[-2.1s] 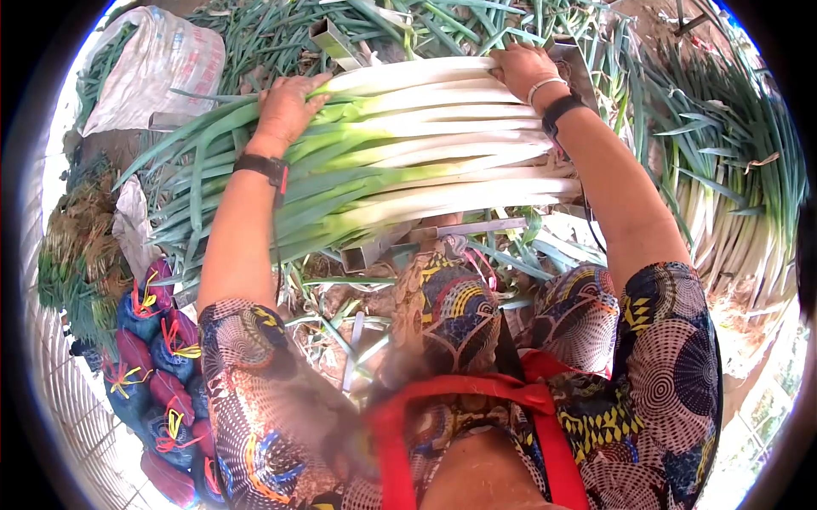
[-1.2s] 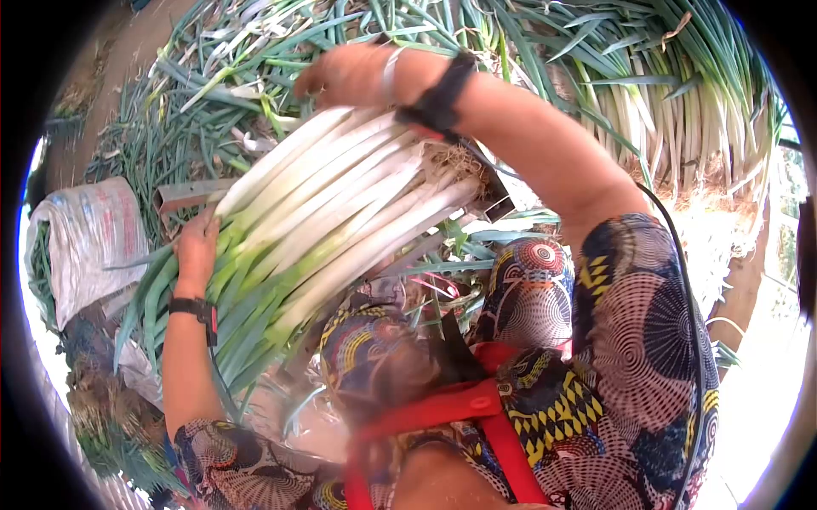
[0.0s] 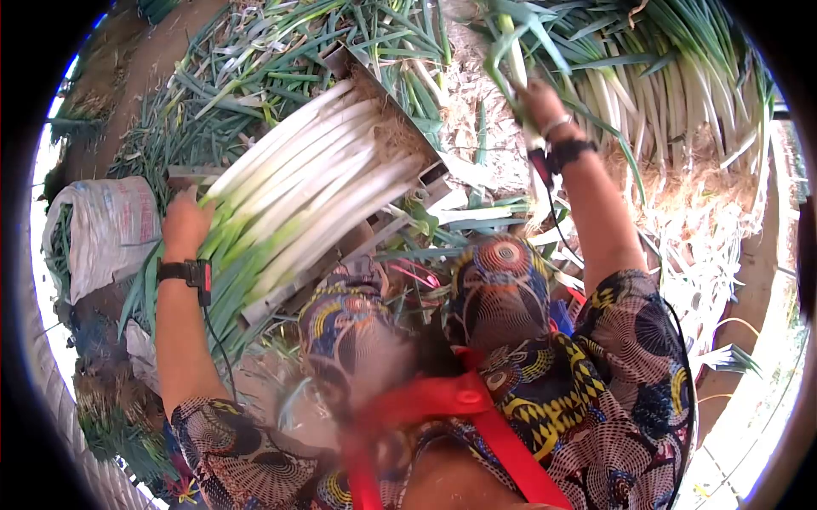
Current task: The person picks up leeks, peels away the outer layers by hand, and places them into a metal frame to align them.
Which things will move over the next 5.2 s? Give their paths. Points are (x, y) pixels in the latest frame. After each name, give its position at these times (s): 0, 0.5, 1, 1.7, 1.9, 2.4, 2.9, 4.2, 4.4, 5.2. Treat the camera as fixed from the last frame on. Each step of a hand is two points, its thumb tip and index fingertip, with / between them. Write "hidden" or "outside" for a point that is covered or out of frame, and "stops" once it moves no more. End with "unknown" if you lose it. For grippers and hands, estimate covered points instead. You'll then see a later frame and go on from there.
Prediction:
thick leek with long green leaves: (516, 61) (543, 143) (499, 158) (518, 169) (359, 328) (204, 312) (260, 272) hidden hidden hidden
slender leek with green leaves: hidden hidden hidden hidden hidden hidden hidden (444, 64) (441, 80) (450, 93)
left hand: (211, 201)/(197, 185) (373, 195)/(369, 167) (559, 244)/(555, 239) (138, 387)/(120, 371) (334, 385)/(337, 389) (189, 338)/(179, 316) (253, 293)/(243, 281) (378, 199)/(380, 171) (380, 185)/(379, 153) (442, 176)/(430, 157)
right hand: (515, 83)/(511, 86) (550, 223)/(557, 216) (551, 267)/(560, 254) (606, 218)/(615, 201) (485, 290)/(485, 266) (339, 205)/(327, 182) (385, 193)/(369, 187) (441, 87)/(441, 89) (433, 99)/(439, 96) (522, 177)/(517, 184)

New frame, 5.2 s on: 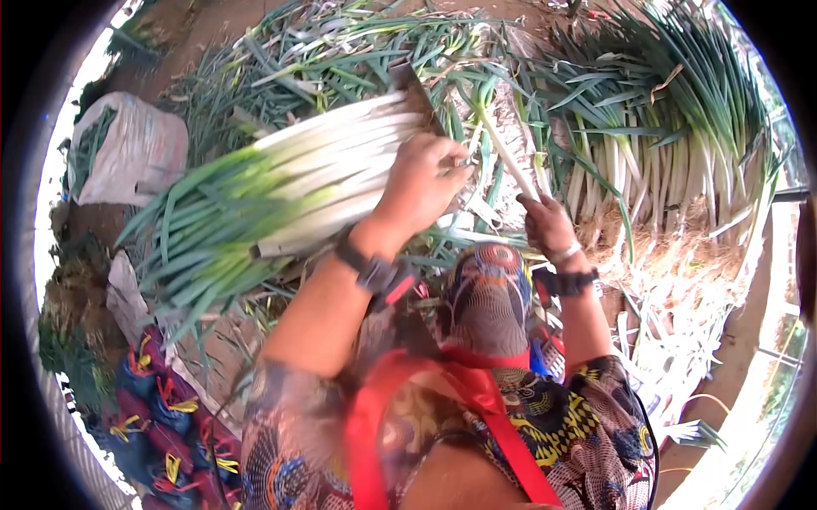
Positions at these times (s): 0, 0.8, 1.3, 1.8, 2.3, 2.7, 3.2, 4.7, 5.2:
slender leek with green leaves: (485, 121) (221, 204) (237, 134) (270, 145) (270, 145) (270, 145) (270, 145) (270, 145) hidden
left hand: (466, 172)/(461, 156) (213, 205)/(211, 183) (219, 150)/(219, 134) (263, 158)/(256, 141) (159, 246)/(156, 250) (198, 153)/(200, 152) (207, 164)/(202, 170) (200, 168)/(197, 163) (441, 242)/(448, 210)
right hand: (526, 200)/(521, 206) (469, 278)/(463, 251) (370, 95)/(373, 86) (389, 108)/(385, 84) (389, 110)/(384, 82) (387, 119)/(383, 84) (391, 114)/(385, 85) (378, 110)/(380, 94) (595, 129)/(592, 126)

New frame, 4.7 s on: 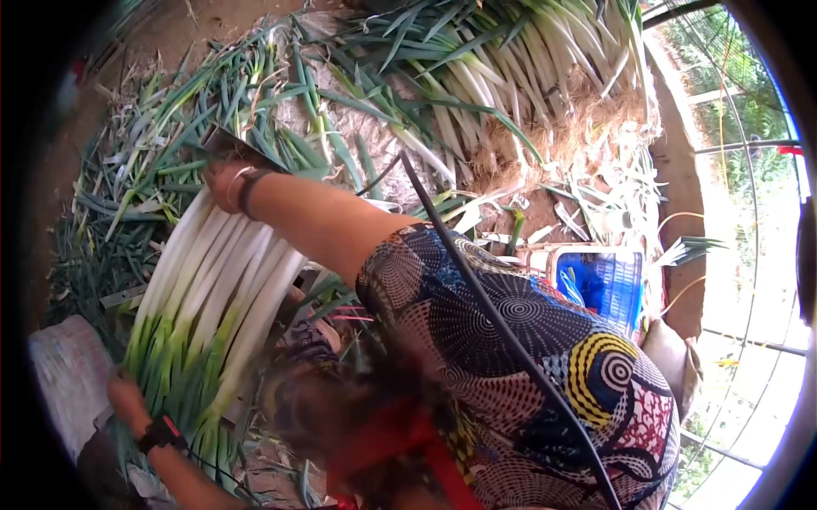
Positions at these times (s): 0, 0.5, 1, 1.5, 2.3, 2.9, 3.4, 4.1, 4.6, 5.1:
pair of leeks with green leaves: (526, 66) (526, 66) (505, 71) (493, 91) (435, 143) (200, 389) (206, 444) (240, 449) (218, 400) (259, 452)
left hand: (121, 371)/(116, 367) (382, 350)/(361, 306) (377, 264)/(361, 247) (395, 219)/(390, 193) (586, 266)/(570, 248) (231, 434)/(251, 411) outside (221, 430)/(248, 435) (251, 421)/(264, 403) (216, 503)/(208, 486)
right hand: (219, 193)/(211, 174) (440, 68)/(435, 66) (506, 107)/(520, 107) (494, 161)/(482, 166) (558, 396)/(540, 370) (497, 446)/(490, 414) (466, 463)/(426, 439) outside/(436, 496) (476, 390)/(470, 354) (538, 408)/(518, 391)

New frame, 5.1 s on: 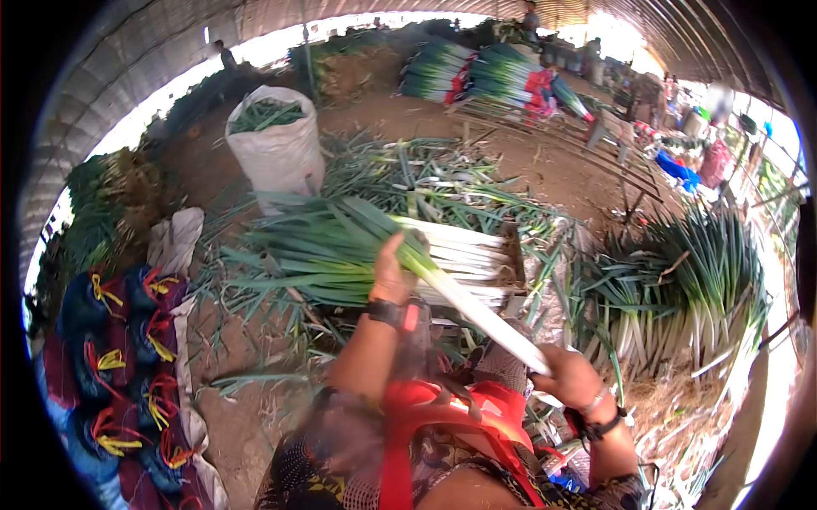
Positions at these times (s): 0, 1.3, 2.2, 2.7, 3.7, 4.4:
pair of leeks with green leaves: (424, 268) (395, 301) (344, 348) (362, 374) (406, 219) (415, 225)
left hand: (402, 233)/(412, 231) (395, 306)/(391, 286) (357, 364)/(350, 343) (370, 404)/(370, 378) (382, 229)/(387, 213) (382, 229)/(383, 221)
right hand: (536, 380)/(538, 356) (579, 333)/(583, 320) (520, 309)/(515, 292) (538, 326)/(534, 304) (482, 247)/(486, 240) (476, 253)/(474, 251)

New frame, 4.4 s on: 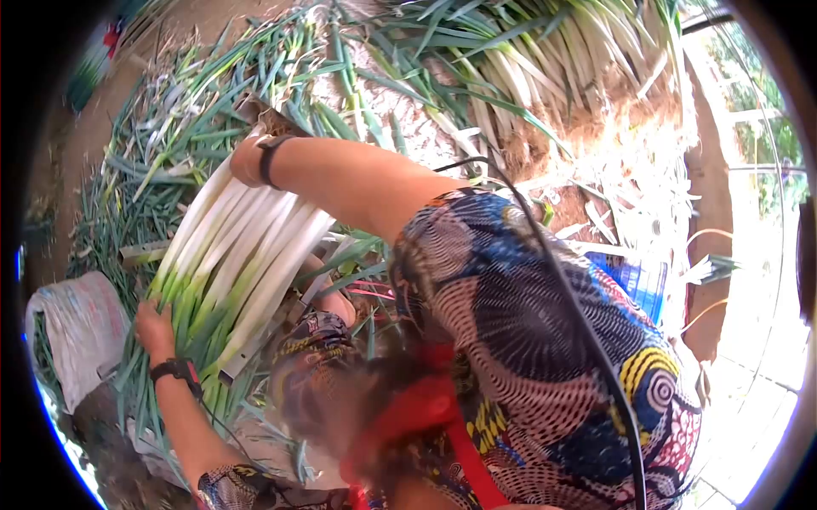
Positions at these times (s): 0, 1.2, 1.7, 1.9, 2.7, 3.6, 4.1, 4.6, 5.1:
pair of leeks with green leaves: (172, 261) (250, 140) hidden hidden hidden hidden hidden hidden hidden
leek with broad green leaves: hidden (480, 85) (443, 133) (403, 214) (154, 296) (173, 260) (173, 260) (173, 260) hidden
pair of thick leeks with green leaves: hidden hidden hidden hidden hidden (479, 38) (489, 37) (461, 63) (453, 123)
left hand: (167, 310)/(157, 299) (422, 217)/(415, 186) (415, 228)/(407, 197) (401, 238)/(412, 204) (153, 337)/(131, 318) (164, 318)/(153, 306) (161, 320)/(148, 308) (162, 318)/(150, 296) (376, 183)/(392, 123)
right hand: (254, 176)/(250, 174) (503, 130)/(508, 128) (511, 240)/(504, 226) (532, 283)/(511, 257) (218, 192)/(210, 185) (226, 137)/(225, 135) (514, 84)/(519, 79) (460, 145)/(480, 137) (540, 260)/(536, 219)

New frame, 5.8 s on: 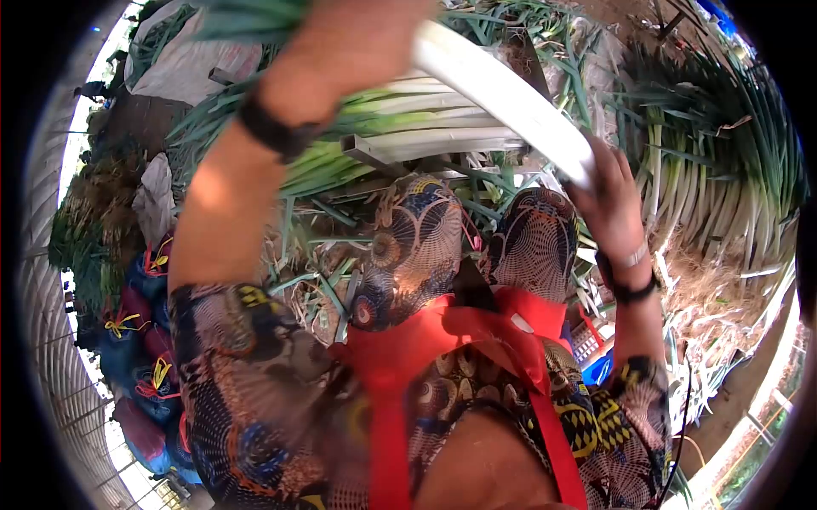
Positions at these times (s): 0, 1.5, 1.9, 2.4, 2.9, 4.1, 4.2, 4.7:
pair of thick leeks with green leaves: (415, 45) (376, 121) (376, 121) (376, 121) hidden hidden hidden hidden
pair of slender leeks with roots: (656, 140) (659, 151) (652, 155) (644, 143) (708, 118) (130, 254) (139, 273) (123, 398)
left hand: (414, 18)/(407, 8) (347, 123)/(349, 116) (357, 119)/(354, 115) (356, 123)/(356, 114) (384, 86)/(381, 74) (94, 276)/(94, 169) (116, 278)/(112, 214) (109, 346)/(105, 324)
right hand: (576, 181)/(591, 134) (646, 176)/(650, 176) (641, 195)/(647, 195) (629, 218)/(627, 229) (696, 192)/(684, 185) (509, 385)/(481, 329) (483, 362)/(467, 302) (638, 171)/(647, 153)

